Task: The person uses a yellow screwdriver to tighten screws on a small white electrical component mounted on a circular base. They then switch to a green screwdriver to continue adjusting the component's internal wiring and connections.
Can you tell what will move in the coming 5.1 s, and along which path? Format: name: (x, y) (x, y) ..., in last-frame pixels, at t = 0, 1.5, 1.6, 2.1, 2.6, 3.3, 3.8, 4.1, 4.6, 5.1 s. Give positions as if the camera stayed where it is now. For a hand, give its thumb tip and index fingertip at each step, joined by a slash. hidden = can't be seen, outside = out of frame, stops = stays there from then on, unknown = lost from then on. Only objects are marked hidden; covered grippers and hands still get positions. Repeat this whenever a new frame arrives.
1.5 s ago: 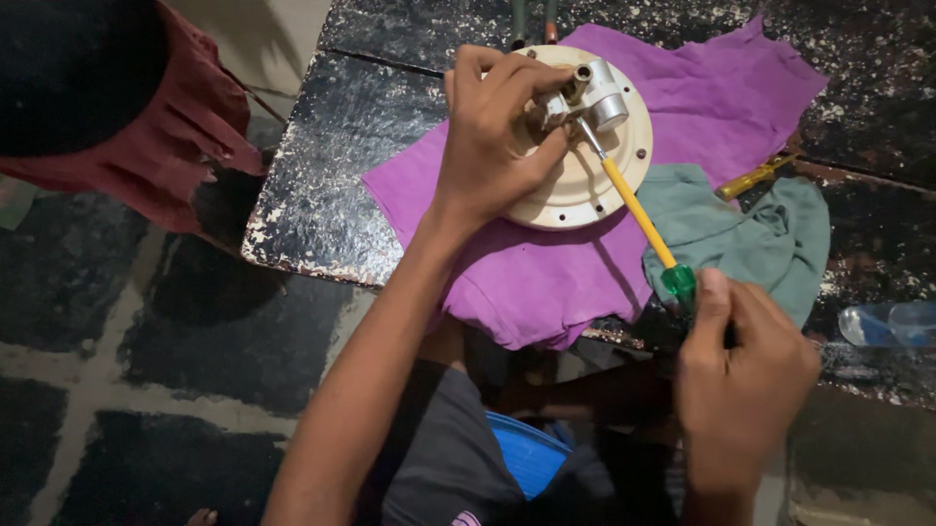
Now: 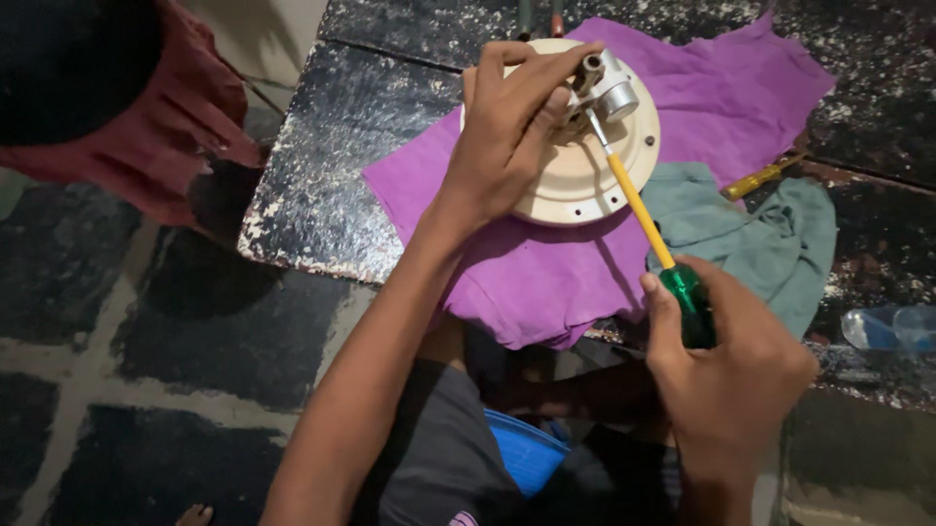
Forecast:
yellow screwdriver with green handle: (652, 234) (645, 316) (686, 306) (800, 196) (746, 191) (723, 203) (754, 207) stops
silver cylindrical capacitor: (614, 91) (616, 99) (615, 98) (548, 117) (542, 114) (547, 108) (555, 114) (564, 120) (580, 131) (576, 131)
round cream fan motor with shaft: (573, 139) (579, 137) (583, 133) (572, 146) (572, 141) (577, 139) (578, 134) (586, 135) (587, 126) (577, 128)
left hand: (570, 98)/(590, 49) (565, 116)/outside (557, 108)/outside (572, 141)/(576, 37) (583, 151)/(575, 28) (588, 145)/outside (541, 75)/(536, 72) (560, 98)/(549, 82) (566, 101)/(556, 94) (558, 148)/(556, 105)
right hand: (651, 279)/(681, 261) (664, 333)/(607, 347) (691, 341)/(632, 344) (739, 235)/(766, 215) (707, 229)/(738, 212) (703, 237)/(717, 221) (664, 207)/(678, 190) (553, 165)/(599, 118) (569, 155)/(607, 122) (579, 148)/(609, 116)

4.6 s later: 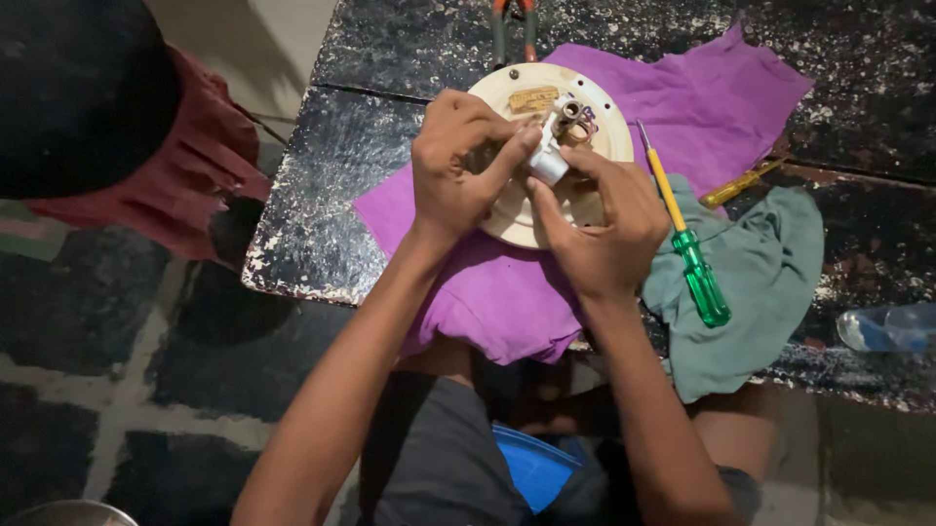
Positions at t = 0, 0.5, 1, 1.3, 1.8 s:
silver cylindrical capacitor: (546, 161) (541, 161) (543, 176) (525, 203) (534, 197)
left hand: (530, 134)/(520, 128) (526, 177)/(521, 137) (526, 170)/(499, 161) (526, 165)/(494, 175) (515, 185)/(493, 180)
right hand: (538, 183)/(568, 151) (546, 176)/(569, 145) (528, 192)/(557, 160) (531, 220)/(549, 183) (635, 184)/(656, 146)

